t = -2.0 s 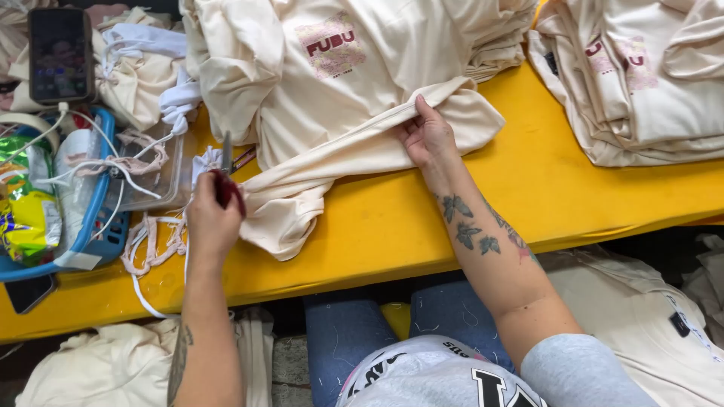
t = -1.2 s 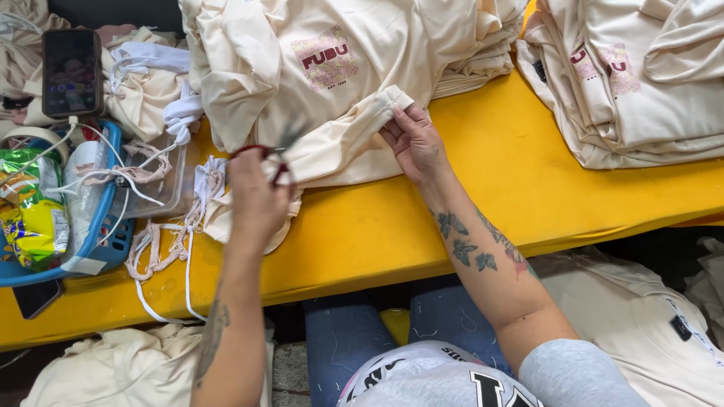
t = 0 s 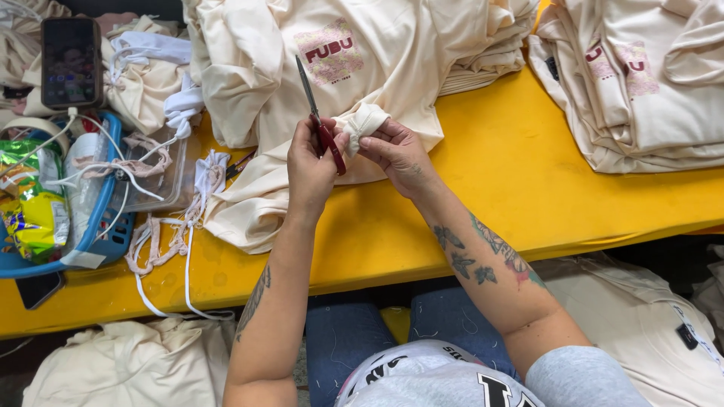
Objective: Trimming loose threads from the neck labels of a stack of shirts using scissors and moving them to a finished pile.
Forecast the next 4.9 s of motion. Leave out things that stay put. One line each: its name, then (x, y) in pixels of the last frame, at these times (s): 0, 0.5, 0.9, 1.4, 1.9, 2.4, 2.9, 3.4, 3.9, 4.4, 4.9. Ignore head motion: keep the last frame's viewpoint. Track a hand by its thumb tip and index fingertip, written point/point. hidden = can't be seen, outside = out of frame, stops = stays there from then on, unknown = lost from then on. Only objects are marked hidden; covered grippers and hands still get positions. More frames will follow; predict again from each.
red-handled scissors: (317, 119) (305, 123) (332, 165) (375, 333) (137, 350) (235, 214) (238, 215) (260, 218) (263, 227) stops
cream printed T-shirt: (328, 102) (322, 102) (325, 103) (326, 134) (325, 125) (346, 116) (349, 122) (357, 126) (353, 127) stops
left hand: (346, 134)/(333, 124) (339, 137)/(325, 129) (354, 178)/(342, 167) (365, 345)/(366, 333) (210, 350)/(166, 306) (258, 230)/(250, 222) (264, 232)/(254, 217) (257, 246)/(254, 220) (248, 260)/(250, 224) (246, 259)/(249, 225) (241, 259)/(245, 229)
right hand: (360, 138)/(360, 116) (357, 139)/(354, 117) (400, 106)/(379, 106) (334, 137)/(329, 150) outside (488, 71)/(519, 65) (327, 203)/(321, 199) (299, 210)/(311, 193) (290, 212)/(297, 199) stops

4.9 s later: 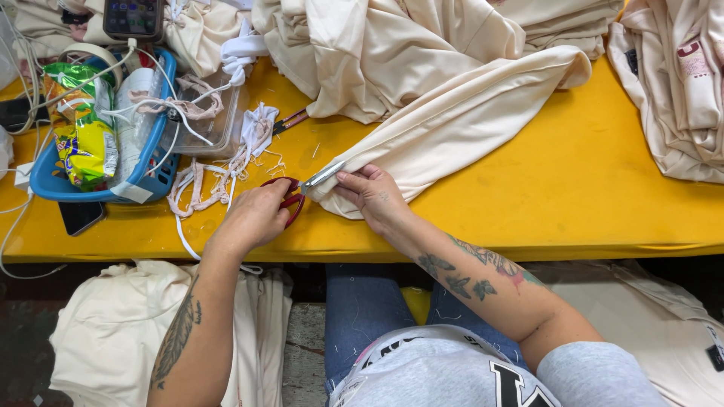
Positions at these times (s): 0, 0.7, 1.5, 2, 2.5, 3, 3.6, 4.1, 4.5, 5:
red-handled scissors: (303, 187) (314, 177) (312, 174) (323, 164) (329, 163) (331, 159) (342, 153) (344, 148) (358, 143) (355, 143)
left hand: (283, 214)/(289, 186) (294, 206)/(298, 168) (287, 200)/(296, 175) (302, 194)/(307, 156) (306, 189)/(312, 159) (311, 185)/(317, 151) (317, 179)/(327, 148) (320, 176)/(328, 143) (331, 170)/(341, 136) (327, 169)/(336, 143)
right hand: (336, 175)/(341, 166) (346, 171)/(350, 159) (352, 161)/(355, 152) (361, 154)/(365, 146) (359, 156)/(363, 147) (378, 143)/(382, 135) (377, 147)/(381, 137) (396, 131)/(400, 125) (394, 134)/(399, 127) (411, 123)/(413, 118)

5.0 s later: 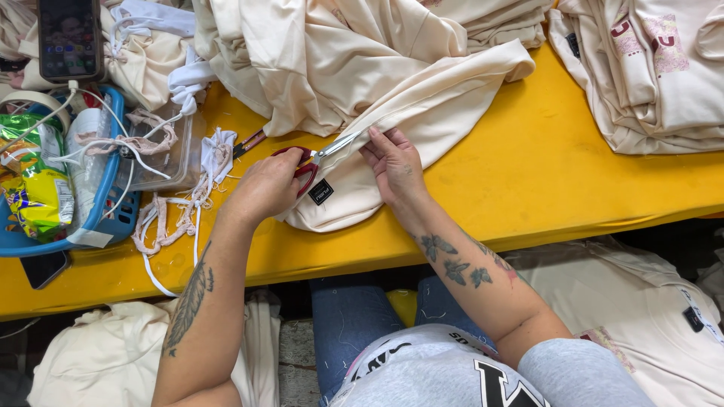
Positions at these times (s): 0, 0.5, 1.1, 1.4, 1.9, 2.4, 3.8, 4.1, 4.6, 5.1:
red-handled scissors: (318, 156) (334, 144) (334, 144) (344, 139) (328, 131) (318, 142) (324, 158) (330, 132) (333, 129) (339, 141)
left hand: (293, 185)/(299, 159) (311, 175)/(317, 143) (310, 175)/(317, 145) (318, 172)/(325, 142) (315, 163)/(315, 136) (299, 179)/(299, 140) (305, 186)/(310, 162) (322, 163)/(322, 137) (324, 158)/(321, 136) (320, 174)/(327, 142)
right hand: (370, 130)/(373, 124) (368, 134)/(373, 124) (384, 123)/(389, 117) (382, 125)/(388, 117) (389, 123)/(391, 118) (372, 133)/(383, 121) (367, 141)/(380, 121) (368, 136)/(376, 124) (389, 117)/(392, 115) (387, 125)/(395, 113)

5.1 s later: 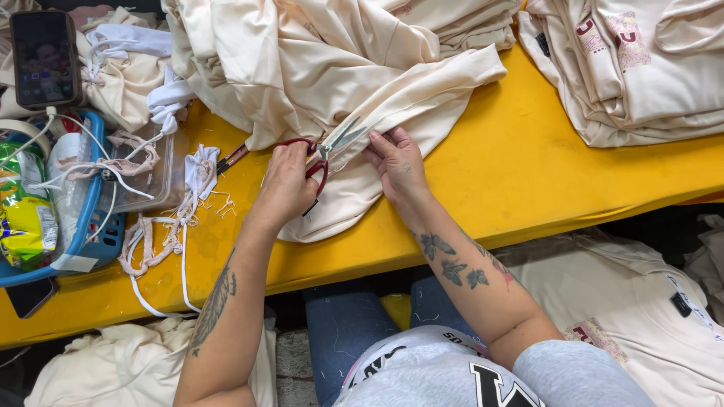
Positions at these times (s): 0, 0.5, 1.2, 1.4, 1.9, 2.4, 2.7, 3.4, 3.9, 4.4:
red-handled scissors: (322, 150) (334, 150) (330, 142) (333, 143) (337, 148) (336, 150) (337, 149) (335, 147) (346, 140) (347, 139)
left hand: (306, 185)/(311, 152) (313, 181)/(319, 148) (316, 177)/(314, 142) (318, 179)/(316, 143) (320, 183)/(321, 146) (318, 184)/(320, 144) (317, 182)/(322, 145) (314, 178)/(320, 150) (324, 172)/(331, 140) (325, 170)/(331, 145)
right hand: (369, 132)/(376, 120) (369, 132)/(375, 121) (381, 121)/(385, 115) (389, 119)/(395, 113) (373, 132)/(382, 119) (371, 134)/(378, 122) (371, 135)/(377, 124) (378, 128)/(382, 122) stops

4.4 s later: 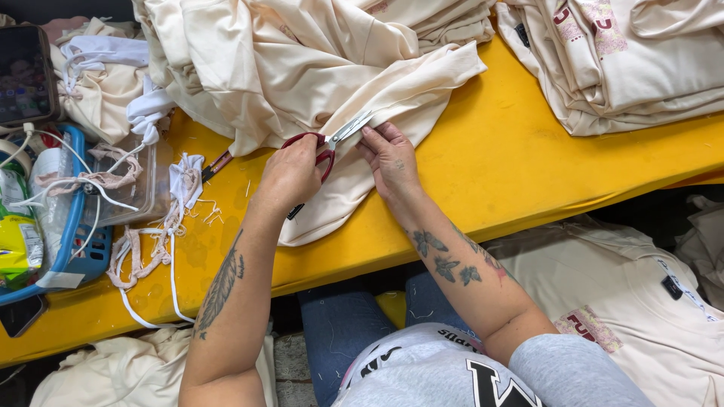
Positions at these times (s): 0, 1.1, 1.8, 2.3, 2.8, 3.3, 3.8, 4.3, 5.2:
red-handled scissors: (330, 140) (339, 132) (340, 135) (351, 125) (353, 122) (364, 116) (368, 113) (380, 106) (394, 97)
left hand: (310, 172)/(315, 147) (319, 164)/(322, 134) (318, 166)/(320, 142) (329, 155)/(333, 127) (328, 151)/(335, 129) (338, 147)/(345, 117) (345, 143)/(349, 116) (352, 138)/(360, 106) (372, 123)/(375, 107)
right hand: (363, 128)/(366, 119) (371, 121)/(377, 109) (388, 108)/(391, 102) (391, 107)/(396, 99) (394, 104)/(399, 98) (406, 98)/(412, 89) (408, 96)/(413, 88) (422, 84)/(430, 74) (441, 76)/(445, 59)

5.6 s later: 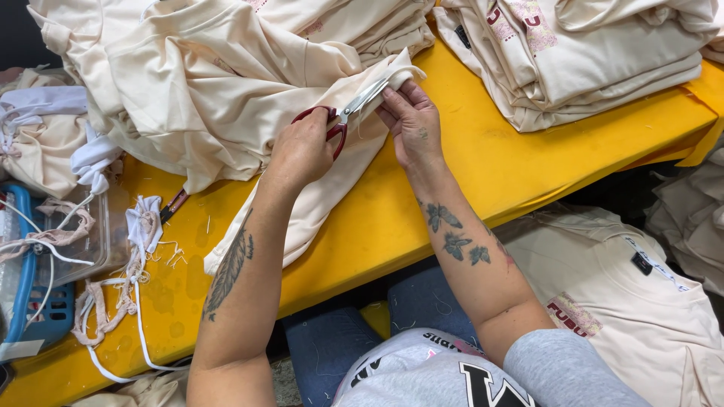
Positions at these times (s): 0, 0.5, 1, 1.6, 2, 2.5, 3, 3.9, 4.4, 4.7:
red-handled scissors: (344, 114) (347, 108) (350, 109) (350, 103) (350, 104) (341, 100) (230, 167) (234, 200) (255, 195) (249, 188)
cream printed T-shirt: (260, 116) (260, 116) (261, 115) (262, 116) (263, 116) (265, 114) (256, 128) (237, 134) (252, 138) (246, 140)
left hand: (330, 136)/(324, 128) (331, 137)/(330, 120) (336, 130)/(329, 125) (326, 132)/(333, 110) (326, 132)/(335, 107) (353, 133)/(348, 109) (268, 185)/(255, 167) (263, 214)/(254, 200) (277, 215)/(268, 203) (275, 206)/(263, 193)
right hand: (385, 91)/(388, 73) (387, 89)/(393, 67) (399, 79)/(403, 62) (390, 86)/(395, 62) (388, 86)/(393, 62) (369, 99)/(368, 83) (383, 75)/(377, 68) (359, 85)/(353, 78) (363, 85)/(371, 77) (330, 134)/(320, 138)

